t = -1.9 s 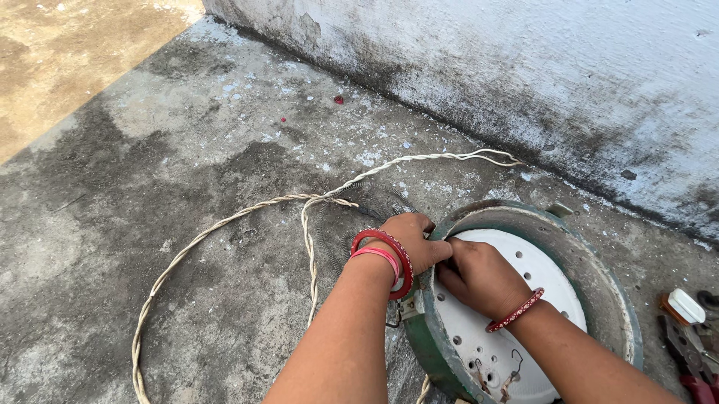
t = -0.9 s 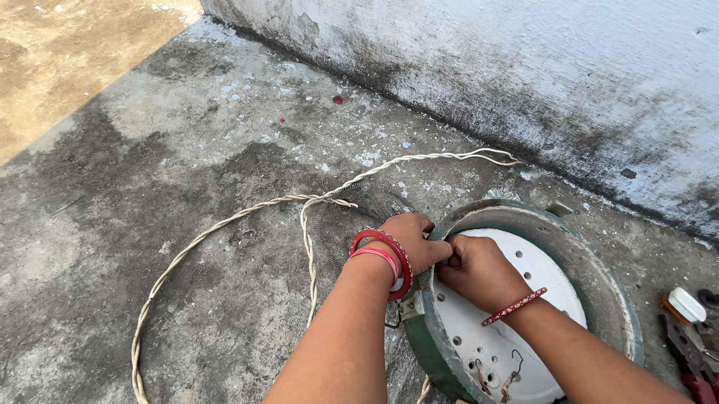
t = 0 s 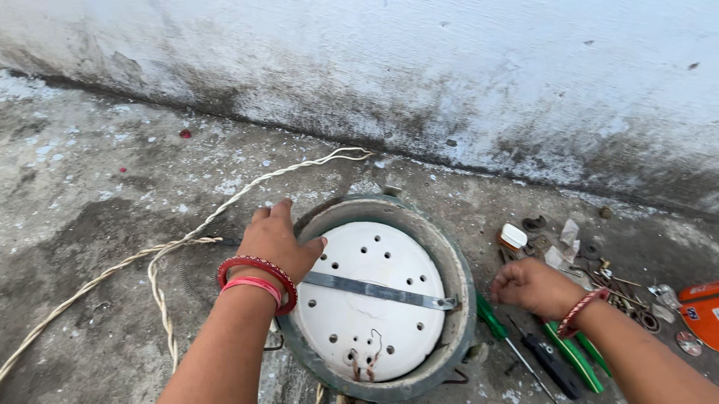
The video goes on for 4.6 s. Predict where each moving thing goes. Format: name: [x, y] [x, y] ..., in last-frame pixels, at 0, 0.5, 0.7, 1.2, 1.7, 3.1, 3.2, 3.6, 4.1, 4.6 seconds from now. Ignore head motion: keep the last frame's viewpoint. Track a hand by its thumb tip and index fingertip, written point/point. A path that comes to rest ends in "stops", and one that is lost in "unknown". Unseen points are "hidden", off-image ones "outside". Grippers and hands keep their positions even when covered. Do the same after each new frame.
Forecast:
round green electric stove with white ceramic plate: [375, 299] [375, 299] [375, 299] [375, 299] [375, 299] [380, 287] [379, 286] [377, 286] [382, 287] [383, 285]
left hand: [325, 243]/[285, 202] [447, 289]/[435, 238] [447, 289]/[438, 241] [443, 282]/[431, 239] [431, 267]/[418, 222] [289, 248]/[296, 228] [287, 247]/[296, 227] [287, 247]/[295, 226] [294, 226]/[297, 257] [290, 216]/[291, 253]
right hand: [498, 297]/[494, 299] [505, 300]/[500, 296] [484, 309]/[498, 297] [498, 290]/[502, 276] [495, 317]/[494, 313] [308, 266]/[312, 259] [310, 267]/[316, 261] [308, 266]/[315, 257] [307, 265]/[317, 258] [307, 269]/[304, 252]

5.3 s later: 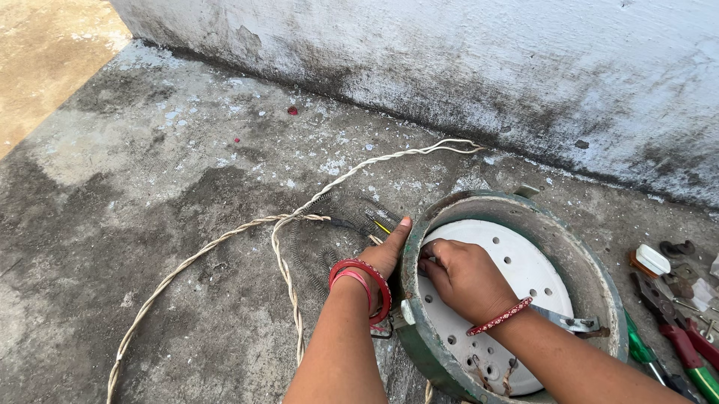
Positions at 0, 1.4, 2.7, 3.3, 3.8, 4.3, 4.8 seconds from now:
left hand: [410, 218]/[394, 254] [410, 218]/[391, 255] [415, 211]/[389, 221] [430, 234]/[409, 226] [425, 219]/[394, 234] [412, 211]/[393, 247] [412, 214]/[399, 250]

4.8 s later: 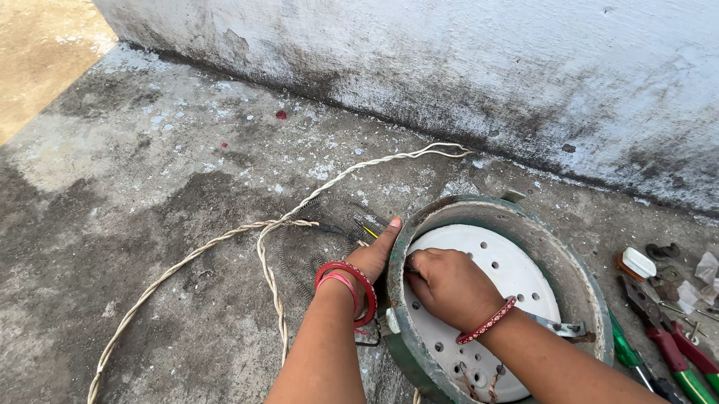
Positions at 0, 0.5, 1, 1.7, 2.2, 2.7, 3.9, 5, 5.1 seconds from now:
round green electric stove with white ceramic plate: [495, 306] [499, 303] [500, 304] [525, 300] [677, 327] outside [646, 347] [696, 371] [699, 370]
left hand: [398, 220]/[387, 254] [400, 222]/[379, 255] [399, 222]/[377, 254] [460, 198]/[411, 234] [670, 238]/[627, 271] [692, 321]/outside [663, 313]/[673, 318] [650, 328]/[671, 329] [655, 333]/[674, 335]
right hand: [408, 277]/[419, 275] [412, 275]/[418, 270] [418, 277]/[426, 277] [499, 245]/[490, 277] outside outside [691, 341]/[655, 327] [704, 343]/[697, 323] [712, 355]/[700, 333]

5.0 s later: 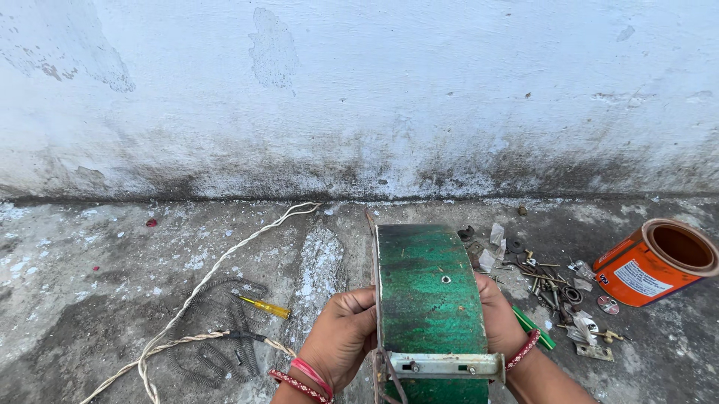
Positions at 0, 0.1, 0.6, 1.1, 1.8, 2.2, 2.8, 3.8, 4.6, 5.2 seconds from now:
round green electric stove with white ceramic plate: [431, 320] [430, 319] [421, 316] [458, 308] [490, 302] [480, 302] [446, 296] [431, 302] [403, 300] [380, 297]
left hand: [390, 305]/[404, 300] [391, 307]/[406, 303] [389, 313]/[401, 300] [427, 282]/[432, 271] [501, 304]/[495, 257] [473, 285]/[472, 258] [423, 264]/[425, 260] [392, 276]/[401, 273] [375, 294]/[380, 285] [326, 247]/[349, 272]
right hand: [444, 298]/[436, 287] [444, 304]/[435, 294] [436, 307]/[425, 291] [509, 279]/[496, 273] [593, 268]/[568, 268] [582, 252]/[554, 258] [520, 278]/[507, 275] [465, 282]/[455, 272] [424, 301]/[413, 287] [416, 305]/[420, 274]

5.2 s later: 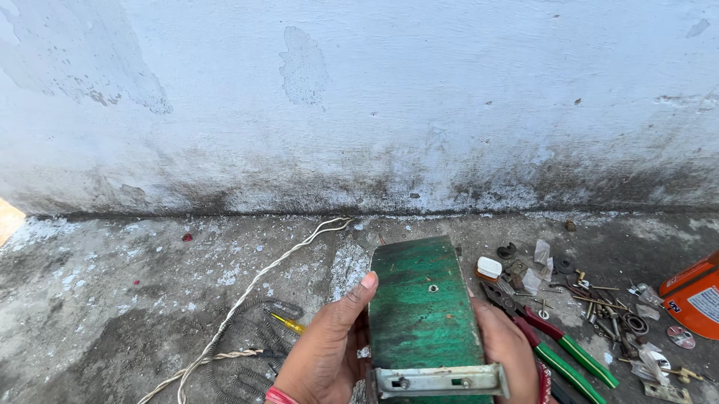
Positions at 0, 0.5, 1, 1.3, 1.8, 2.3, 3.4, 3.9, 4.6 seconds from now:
round green electric stove with white ceramic plate: [427, 331] [397, 323] [414, 302] [411, 313] [402, 331] [396, 332] stops
left hand: [367, 275]/[390, 298] [369, 291]/[384, 298] [351, 289]/[376, 288] [320, 305]/[350, 311] [307, 313]/[307, 339] [294, 275]/[307, 284] [300, 276]/[346, 286] [308, 274]/[347, 280] [308, 272]/[348, 275]
right hand: [462, 333]/[465, 299] [418, 297]/[403, 306] [393, 299]/[388, 311] [330, 332]/[353, 337] [310, 366]/[333, 364] [361, 293]/[364, 303] [385, 285]/[376, 283] [342, 331]/[335, 316] [346, 333]/[340, 321]

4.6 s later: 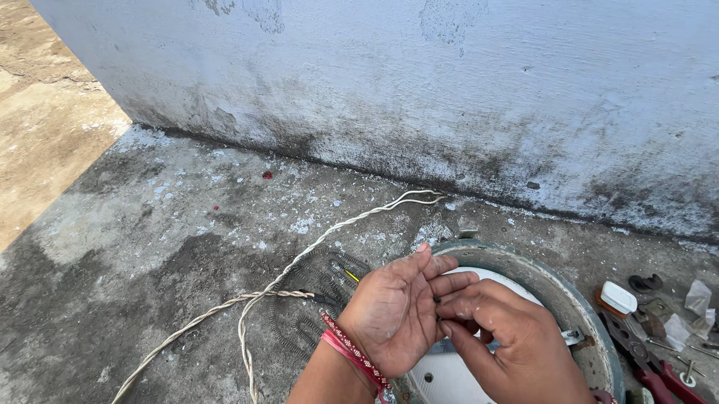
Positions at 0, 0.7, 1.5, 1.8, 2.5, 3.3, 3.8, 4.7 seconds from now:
left hand: [421, 244]/[466, 262] [414, 241]/[453, 261] [428, 268]/[453, 279] [321, 327]/[328, 335] [332, 353]/[330, 366] [300, 367]/[312, 355] [288, 398]/[295, 390] [403, 301]/[397, 276]
right hand: [453, 333]/[449, 316] [445, 331]/[443, 314] [462, 312]/[457, 297] [508, 297]/[503, 292] [488, 350]/[489, 340] [482, 359]/[484, 352] [441, 365]/[435, 351] [470, 332]/[454, 304]

